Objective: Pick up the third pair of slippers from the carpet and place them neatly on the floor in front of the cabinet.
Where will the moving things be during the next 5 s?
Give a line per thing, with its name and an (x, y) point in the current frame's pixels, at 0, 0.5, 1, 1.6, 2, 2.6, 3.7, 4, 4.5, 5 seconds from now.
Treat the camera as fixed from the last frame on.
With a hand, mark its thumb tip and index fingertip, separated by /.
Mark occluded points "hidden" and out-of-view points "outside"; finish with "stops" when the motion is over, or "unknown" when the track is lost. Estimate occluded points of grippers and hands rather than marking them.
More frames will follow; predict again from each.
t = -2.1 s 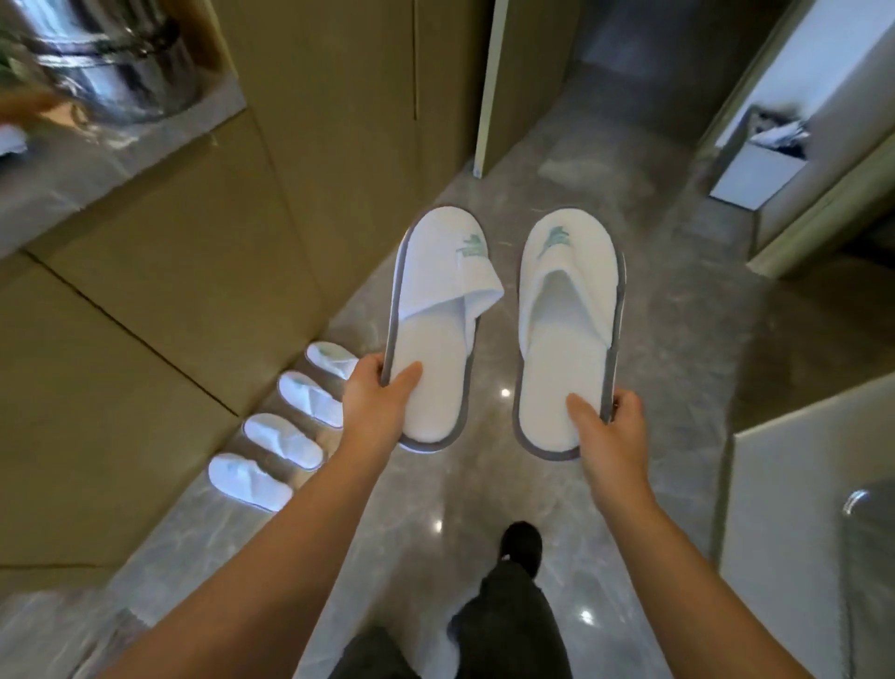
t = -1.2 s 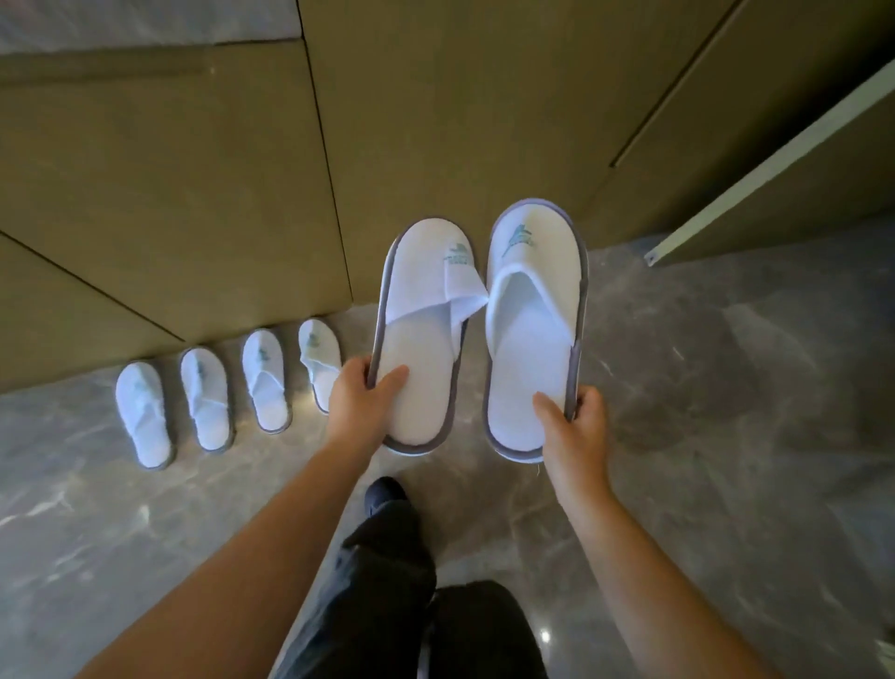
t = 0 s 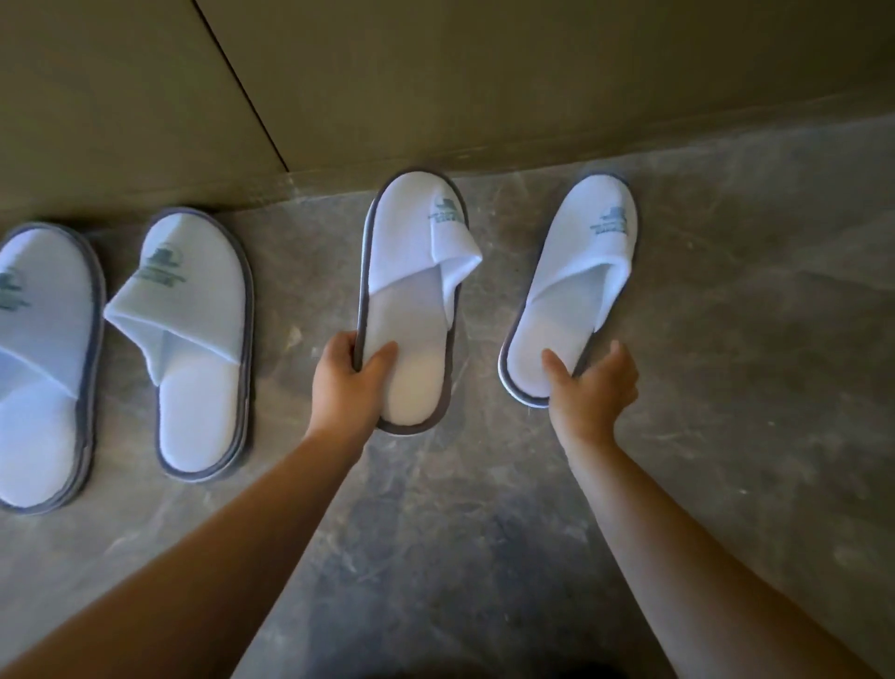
white slipper with gray trim: (414, 301) (397, 287) (343, 318) stops
white slipper with gray trim: (573, 290) (585, 290) (585, 290) (585, 290) (585, 290) (585, 290) (520, 291) (481, 285) stops
left hand: (388, 339)/(377, 340) (371, 370)/(336, 333) (256, 423)/(191, 376) (264, 423)/(210, 370) (263, 423)/(209, 370) (287, 406)/(230, 349) (401, 434)/(386, 348) stops
right hand: (543, 351)/(606, 340) (426, 347)/(444, 325) (372, 363)/(409, 337) (325, 411)/(369, 331) (321, 411)/(360, 334) (328, 397)/(377, 330) (478, 402)/(528, 341) (464, 405)/(491, 342) (460, 391)/(501, 339) (461, 392)/(501, 340)

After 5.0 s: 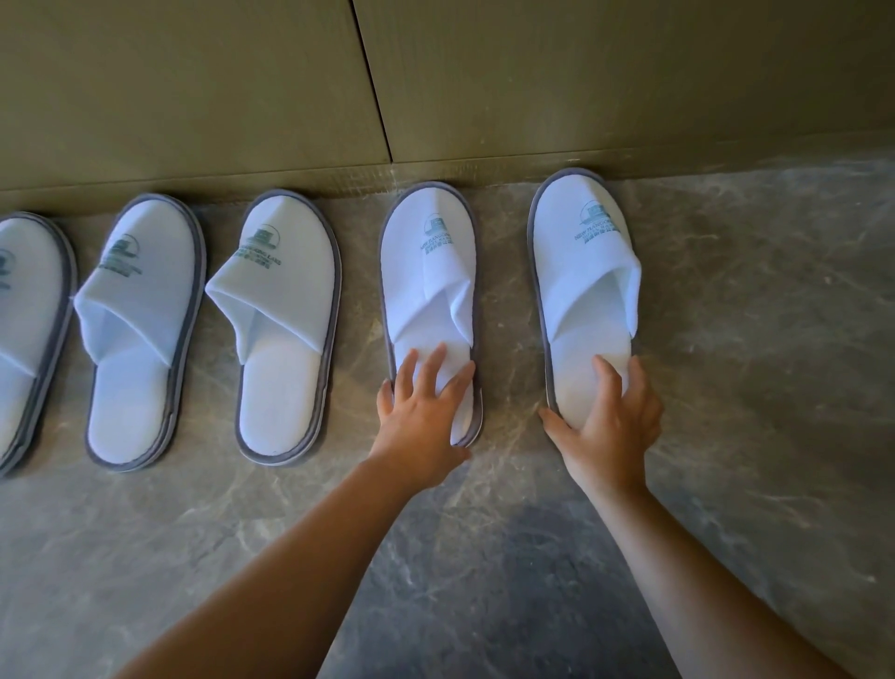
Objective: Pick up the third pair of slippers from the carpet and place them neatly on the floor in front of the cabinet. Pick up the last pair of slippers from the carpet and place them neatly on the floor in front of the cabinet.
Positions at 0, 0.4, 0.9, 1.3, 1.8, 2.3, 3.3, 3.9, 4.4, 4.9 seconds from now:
left hand: (473, 446)/(468, 357) (471, 420)/(453, 354) unknown
right hand: (541, 412)/(592, 362) (557, 392)/(595, 355) unknown

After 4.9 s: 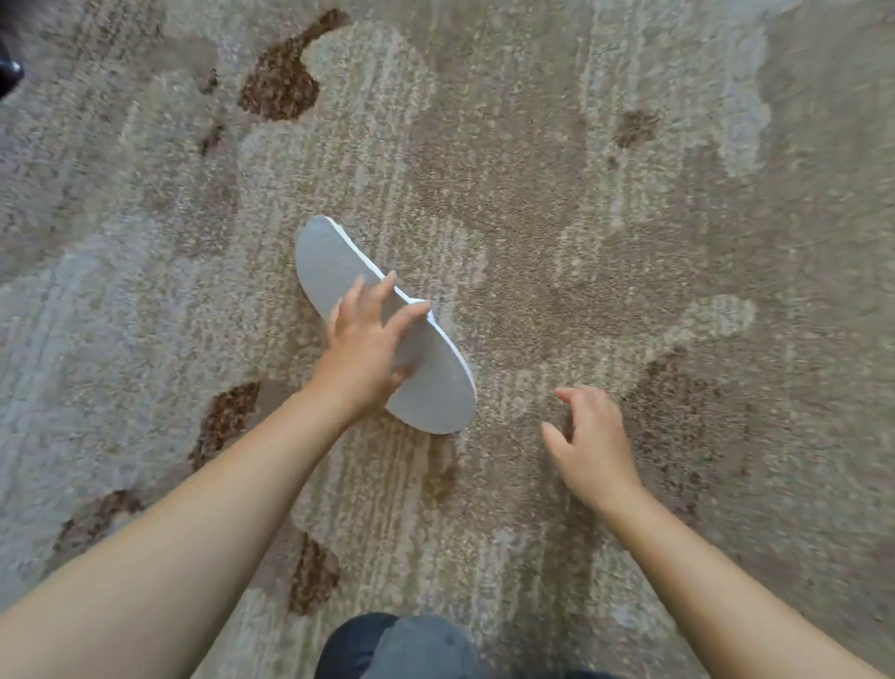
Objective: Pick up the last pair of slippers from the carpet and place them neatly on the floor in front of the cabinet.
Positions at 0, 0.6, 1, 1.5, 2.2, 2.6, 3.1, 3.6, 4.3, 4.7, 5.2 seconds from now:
white slipper with white trim: (386, 325) (539, 354) outside outside hidden hidden hidden hidden hidden hidden hidden
left hand: (407, 365)/(421, 300) (547, 325)/(535, 308) outside outside unknown
right hand: (541, 417)/(554, 385) (653, 433)/(659, 404) outside outside unknown

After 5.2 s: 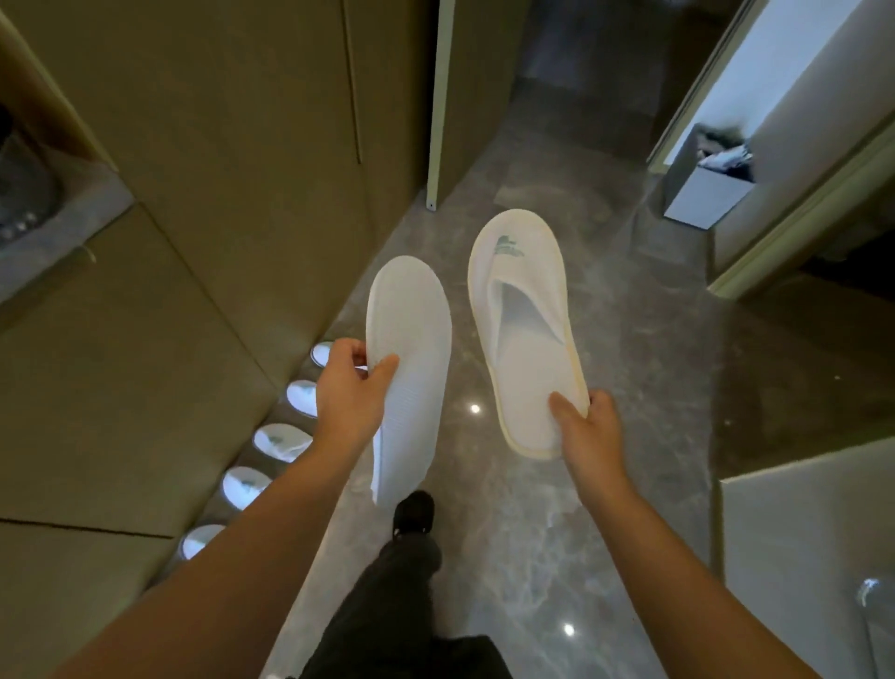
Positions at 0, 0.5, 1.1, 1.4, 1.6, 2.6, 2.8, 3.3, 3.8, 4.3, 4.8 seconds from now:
white slipper with white trim: (408, 378) (431, 224) (405, 227) (400, 284) (401, 315) (425, 299) (443, 299) stops
white slipper with white trim: (526, 333) (502, 157) (454, 166) (435, 234) (427, 268) (402, 289) (398, 296) (397, 299) (395, 295) (374, 326) (372, 326)
left hand: (393, 350)/(373, 348) (426, 161)/(414, 164) (406, 180)/(402, 182) (398, 249)/(395, 253) (397, 287)/(397, 288) (402, 292)/(400, 294) (413, 306)/(401, 315) (418, 310)/(406, 319) (406, 313)/(407, 313) (388, 365)/(362, 361) (390, 371)/(365, 363)
right hand: (551, 393)/(563, 392) (524, 186)/(530, 187) (480, 178)/(485, 175) (453, 242)/(457, 242) (443, 274)/(447, 275) (427, 288)/(426, 286) (436, 282)/(438, 283) (433, 286)/(435, 271) (412, 307)/(411, 307) (393, 333)/(394, 331) (393, 351)/(383, 326)

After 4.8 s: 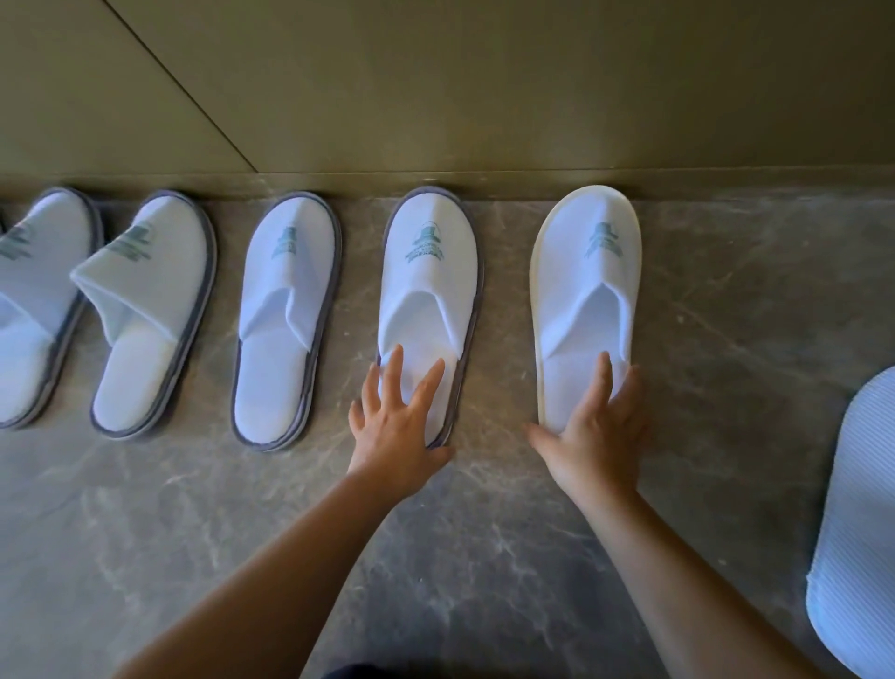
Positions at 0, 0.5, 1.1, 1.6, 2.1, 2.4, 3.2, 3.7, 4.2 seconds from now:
white slipper with white trim: (860, 525) (860, 525) (860, 525) (860, 525) (855, 480) (815, 340) (707, 343) (710, 311) (702, 315)
white slipper with white trim: (586, 316) (584, 314) (570, 314) stops
left hand: (453, 441)/(438, 355) (457, 435)/(442, 357) (459, 432)/(438, 352) (612, 462)/(612, 382) (600, 461)/(613, 394) (606, 461)/(617, 391) (604, 461)/(616, 395) (596, 463)/(612, 398) (597, 466)/(612, 397)
right hand: (524, 424)/(601, 353) (527, 423)/(591, 351) (514, 418)/(577, 349) (742, 469)/(814, 427) (890, 572)/outside (832, 483)/(847, 424) (693, 462)/(782, 415) (681, 429)/(770, 387) (671, 428)/(760, 387)

